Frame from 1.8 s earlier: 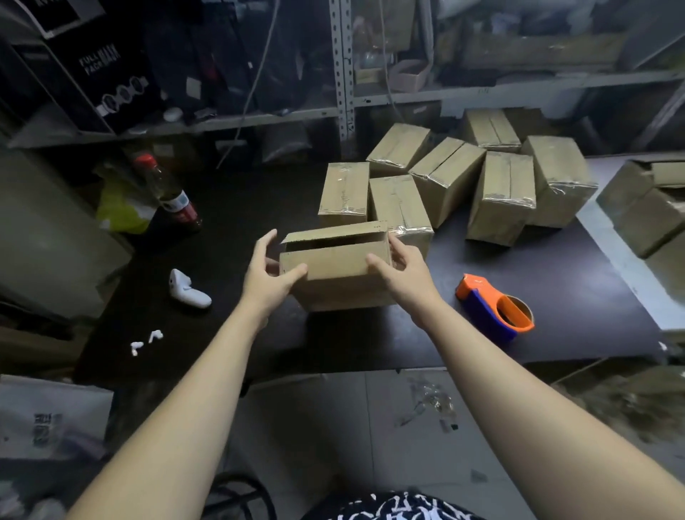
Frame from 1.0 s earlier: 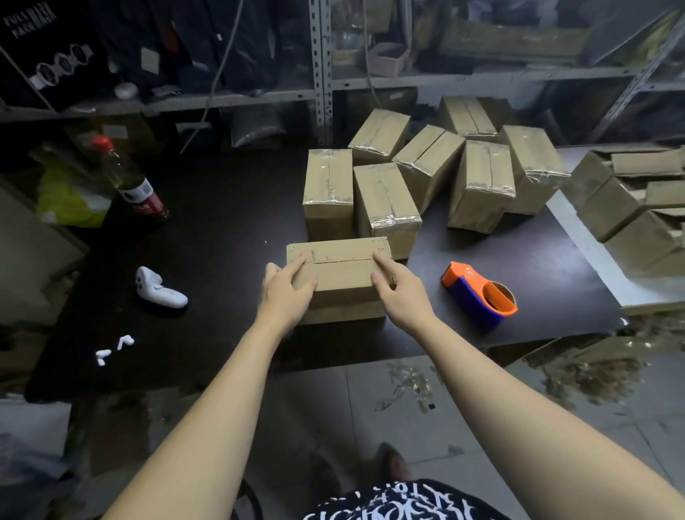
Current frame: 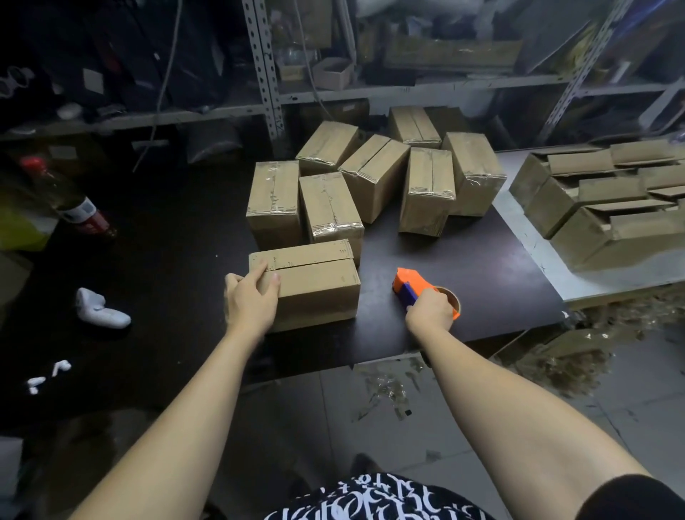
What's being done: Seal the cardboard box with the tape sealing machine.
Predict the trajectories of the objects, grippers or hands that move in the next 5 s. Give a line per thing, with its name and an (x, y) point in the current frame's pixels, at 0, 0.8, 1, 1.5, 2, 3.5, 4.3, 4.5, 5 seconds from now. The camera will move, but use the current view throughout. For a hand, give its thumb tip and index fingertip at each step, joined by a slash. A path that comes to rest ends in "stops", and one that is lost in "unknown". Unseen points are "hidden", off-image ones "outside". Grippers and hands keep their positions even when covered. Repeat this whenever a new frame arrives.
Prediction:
orange and blue tape dispenser: (423, 293) (319, 222) (311, 229) (298, 240) (303, 244) (289, 245) (303, 245) (309, 243) (389, 238)
left hand: (273, 271)/(262, 259) (283, 186)/(296, 195) (274, 199)/(282, 210) (252, 197)/(257, 206) (209, 201)/(216, 211) (228, 269)/(230, 272) (258, 252)/(258, 257) stops
right hand: (417, 309)/(429, 303) (321, 259)/(340, 229) (315, 264)/(330, 231) (306, 272)/(325, 240) (311, 274)/(326, 234) (284, 253)/(305, 233) (302, 242)/(306, 227) (306, 238)/(308, 224) (385, 237)/(384, 226)

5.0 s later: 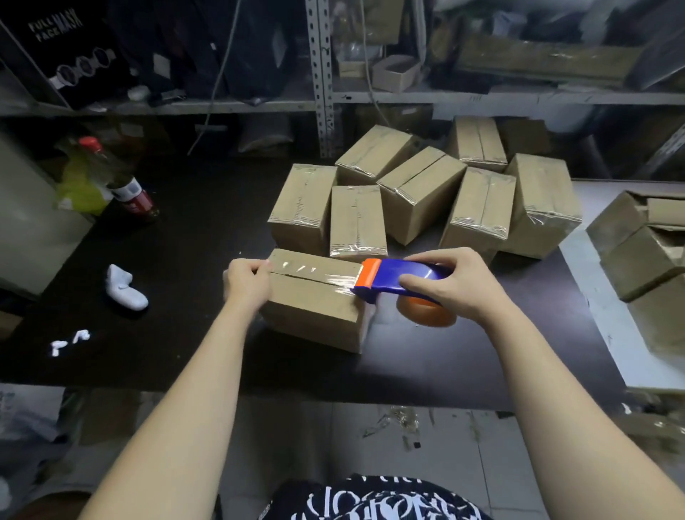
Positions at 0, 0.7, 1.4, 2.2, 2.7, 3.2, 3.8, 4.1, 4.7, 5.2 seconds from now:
brown cardboard box: (318, 298) (322, 303) (323, 305) (314, 309) (315, 327) (304, 326) (304, 323) (300, 326) (289, 337) (289, 337)
orange and blue tape dispenser: (402, 283) (430, 335) (402, 348) (405, 319) (387, 325) (404, 337) (397, 332) (383, 311) (318, 319) (300, 310)
left hand: (268, 260)/(273, 265) (275, 259)/(279, 262) (298, 265)/(289, 267) (280, 286)/(259, 287) (288, 309)/(263, 318) (298, 338)/(290, 303) (306, 327)/(294, 292) (302, 295)/(302, 285) (294, 263)/(311, 261) (283, 244)/(292, 253)
right hand: (401, 279)/(404, 263) (427, 349)/(434, 328) (406, 333)/(408, 336) (399, 339)/(416, 310) (375, 331)/(389, 330) (352, 320)/(356, 317) (397, 355)/(409, 344) (379, 331)/(401, 331) (317, 354)/(346, 336) (293, 349)/(340, 329)

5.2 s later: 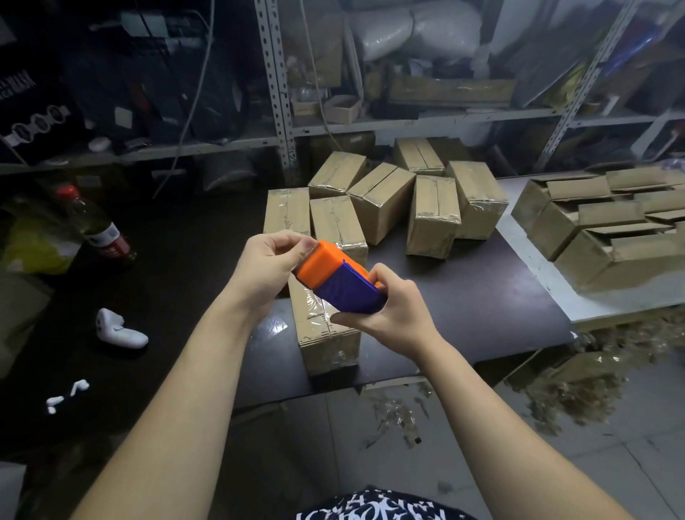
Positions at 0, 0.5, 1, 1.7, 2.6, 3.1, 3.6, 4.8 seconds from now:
orange and blue tape dispenser: (340, 279) (367, 299) (368, 303) (361, 309) (403, 292) (381, 303) hidden (380, 310)
strip of clear tape: hidden (298, 252) (300, 250) (291, 257) (334, 244) (319, 258) (324, 267) (329, 333)
left hand: (310, 236)/(318, 243) (272, 208)/(279, 214) (275, 210)/(282, 215) (259, 220)/(270, 231) (320, 230)/(326, 233) (315, 243)/(312, 231) (307, 244)/(302, 231) (291, 332)/(291, 333)
right hand: (333, 320)/(367, 296) (363, 313)/(383, 314) (364, 320)/(380, 319) (359, 326)/(374, 318) (401, 290)/(409, 317) (378, 310)/(389, 297) (336, 287)/(337, 283) (365, 318)/(365, 324)

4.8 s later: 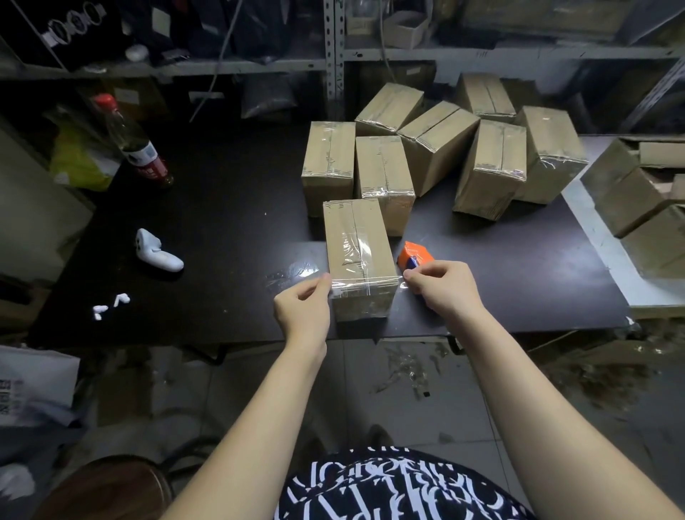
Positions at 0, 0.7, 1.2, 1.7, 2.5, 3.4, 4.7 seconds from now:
strip of clear tape: (365, 282) (359, 287) (361, 283) (364, 283) (360, 289) (385, 281) hidden
left hand: (325, 276)/(326, 277) (321, 285)/(323, 288) (320, 297)/(322, 291) (336, 294)/(339, 285) (332, 297)/(334, 297) (360, 298)/(359, 296) (326, 257)/(300, 244)
right hand: (405, 272)/(404, 278) (395, 273)/(398, 278) (397, 287)/(399, 277) (394, 291)/(392, 280) (385, 285)/(389, 283) (402, 281)/(410, 269) (400, 261)/(420, 266)

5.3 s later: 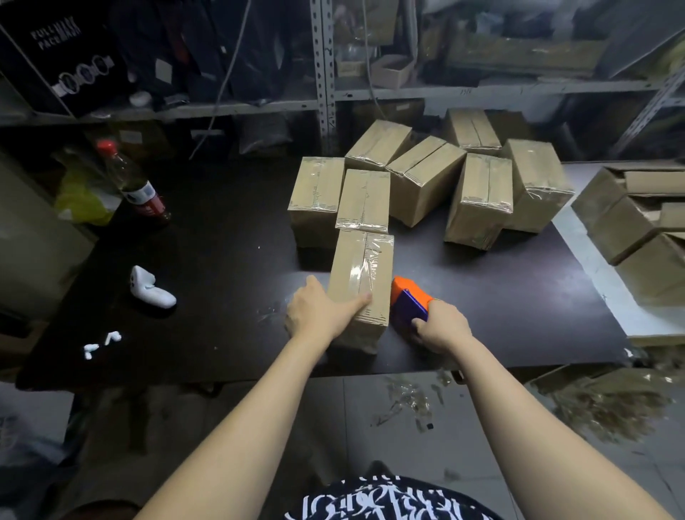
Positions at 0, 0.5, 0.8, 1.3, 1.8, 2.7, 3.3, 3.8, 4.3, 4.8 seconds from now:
orange and blue tape dispenser: (411, 302) (405, 256) (397, 267) (394, 270) (407, 295) (418, 289) (412, 279) (419, 290) (413, 299) (413, 299)
strip of clear tape: hidden hidden hidden hidden (346, 232) (371, 236) (398, 248) (368, 236) (370, 256) (364, 284)
left hand: (370, 290)/(324, 294) (366, 216)/(373, 215) (370, 232)/(373, 231) (367, 224)/(370, 225) (314, 191)/(321, 194) (352, 221)/(349, 218) (392, 253)/(387, 247) (362, 223)/(357, 222) (368, 233)/(370, 240) (337, 252)/(339, 256)
right hand: (415, 317)/(429, 313) (385, 284)/(412, 279) (381, 298)/(413, 285) (380, 295)/(403, 280) (398, 315)/(416, 309) (410, 304)/(425, 309) (403, 291)/(418, 308) (416, 307)/(428, 311) (391, 281)/(365, 255) (391, 298)/(389, 312)

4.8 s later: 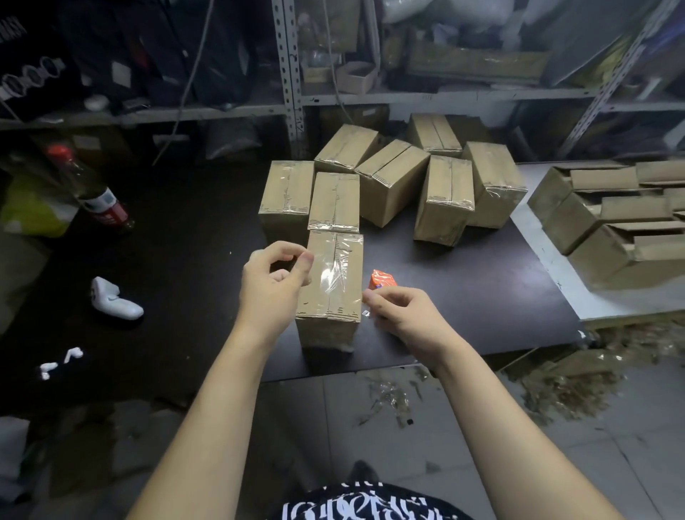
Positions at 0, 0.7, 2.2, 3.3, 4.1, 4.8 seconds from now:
strip of clear tape: (337, 281) (326, 314) (325, 318) (337, 319) stops
left hand: (309, 251)/(311, 254) (289, 296)/(293, 301) (282, 316)/(283, 310) (305, 322)/(304, 328) (299, 330)/(329, 316) (327, 324)/(326, 320)
right hand: (364, 294)/(363, 307) (358, 306)/(358, 322) (361, 318)/(358, 317) (363, 326)/(363, 324) (358, 328)/(343, 316) (347, 327)/(343, 315)

